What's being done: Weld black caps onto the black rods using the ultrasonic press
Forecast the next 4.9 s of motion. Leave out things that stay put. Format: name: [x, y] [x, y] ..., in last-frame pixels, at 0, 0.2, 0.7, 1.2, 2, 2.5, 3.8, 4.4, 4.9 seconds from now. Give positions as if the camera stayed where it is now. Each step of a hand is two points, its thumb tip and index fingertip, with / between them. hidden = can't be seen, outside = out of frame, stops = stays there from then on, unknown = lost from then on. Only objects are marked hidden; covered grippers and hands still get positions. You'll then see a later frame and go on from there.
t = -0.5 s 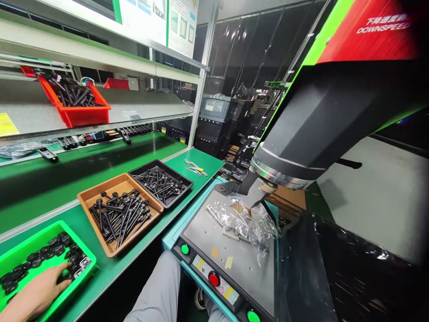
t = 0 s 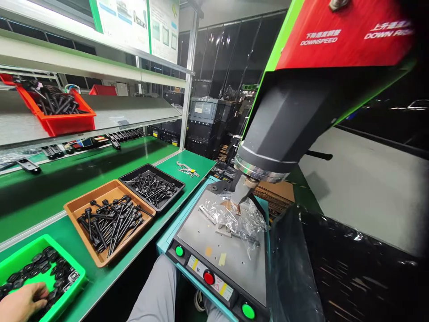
black rod: hidden hidden outside [227, 288] [222, 288] [223, 289] [233, 221] [231, 210] [230, 209]
small black cap: hidden hidden [174, 252] [220, 275] [217, 277] [218, 278] hidden hidden hidden

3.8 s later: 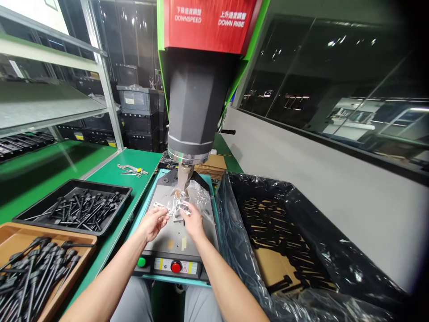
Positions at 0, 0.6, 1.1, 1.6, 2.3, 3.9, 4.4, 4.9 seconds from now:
black rod: [182, 208] [180, 199] [179, 199] [181, 204] stops
left hand: [169, 210]/[166, 209] [171, 208]/[166, 209] [172, 209]/[167, 210] [170, 216]/[164, 218] [151, 230]/[146, 229] [139, 257]/[132, 247] [163, 210]/[161, 210] [169, 206]/[165, 210]
right hand: [181, 211]/[182, 203] [180, 195]/[182, 191] [181, 195]/[184, 190] [186, 212]/[189, 201] [205, 252]/[202, 244] unknown

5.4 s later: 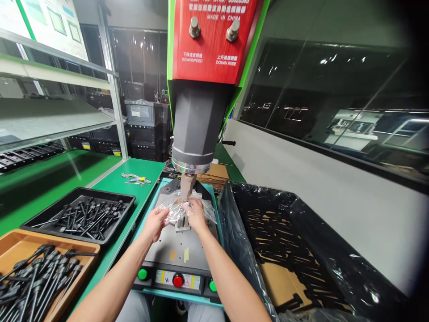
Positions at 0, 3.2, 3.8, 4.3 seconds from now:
black rod: hidden outside outside [175, 318]
left hand: [170, 208]/[167, 212] [167, 285]/[168, 275] [170, 288]/[169, 281] [168, 285]/[168, 286]
right hand: [185, 206]/[185, 204] outside outside outside

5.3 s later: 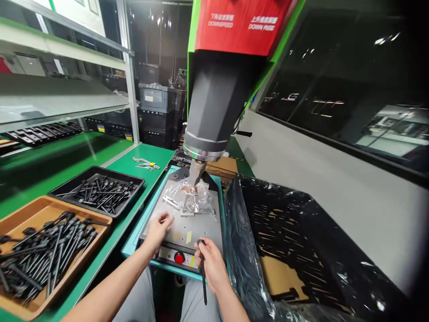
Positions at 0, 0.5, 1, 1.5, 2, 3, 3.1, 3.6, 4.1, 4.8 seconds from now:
black rod: [203, 273] [187, 215] [190, 196] stops
left hand: [174, 218]/[170, 214] [176, 203]/[172, 203] [176, 199]/[172, 200] [175, 199]/[171, 199] [173, 202]/[169, 202] [170, 204]/[167, 203] [169, 203]/[166, 204] [146, 242]/[139, 232] [147, 243]/[143, 235] [150, 226]/[146, 220]
right hand: [198, 241]/[198, 240] [191, 207]/[191, 201] [190, 190]/[193, 187] [192, 189]/[192, 187] [198, 205]/[203, 198] [210, 208]/[209, 211] [214, 209]/[210, 213] [218, 267]/[227, 256] [218, 267]/[226, 257] [222, 261]/[225, 254]

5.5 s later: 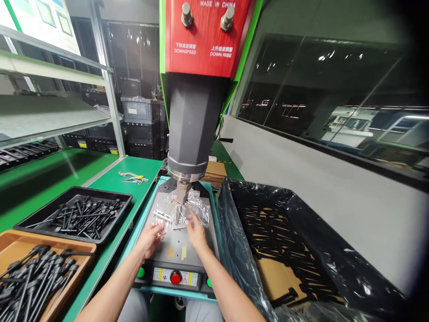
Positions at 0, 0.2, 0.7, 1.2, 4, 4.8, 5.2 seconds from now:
black rod: [178, 212] [180, 211] [182, 211] [174, 274] hidden hidden hidden
black rod: hidden hidden hidden hidden [284, 262] [173, 283] [172, 285]
small black cap: hidden hidden hidden hidden [122, 279] [163, 281] [164, 282]
left hand: [166, 223]/[162, 223] [166, 219]/[164, 216] [165, 215]/[162, 212] [163, 245]/[161, 243] [120, 286]/[124, 273] [162, 292]/[164, 280] [164, 295]/[160, 283]
right hand: [188, 221]/[188, 211] [185, 209]/[186, 199] [185, 206]/[185, 203] [186, 247]/[185, 244] [284, 253]/[270, 248] [169, 283]/[167, 293] [170, 286]/[167, 296]

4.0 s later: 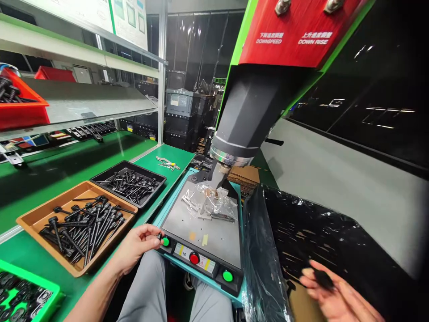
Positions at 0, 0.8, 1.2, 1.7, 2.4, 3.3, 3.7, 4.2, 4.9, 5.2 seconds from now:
black rod: [328, 284] [197, 256] [195, 257] [200, 251] [209, 219] [208, 201] stops
small black cap: [161, 236] [194, 250] [193, 251] [198, 244] hidden hidden hidden hidden hidden hidden
left hand: [161, 240]/[162, 233] [194, 256]/[195, 249] [195, 260]/[191, 251] [199, 251]/[198, 243] [201, 211]/[196, 208] [204, 208]/[198, 201] [202, 209]/[196, 202] [198, 211]/[192, 204] [168, 233]/[160, 222] [168, 235]/[162, 224]
right hand: [333, 275]/[312, 264] [198, 254]/[195, 260] [197, 256]/[194, 264] [198, 253]/[196, 239] [216, 209]/[215, 204] [211, 192]/[212, 188] [215, 193]/[214, 189] [215, 214]/[214, 209] [235, 273]/[243, 261] [234, 274]/[242, 261]

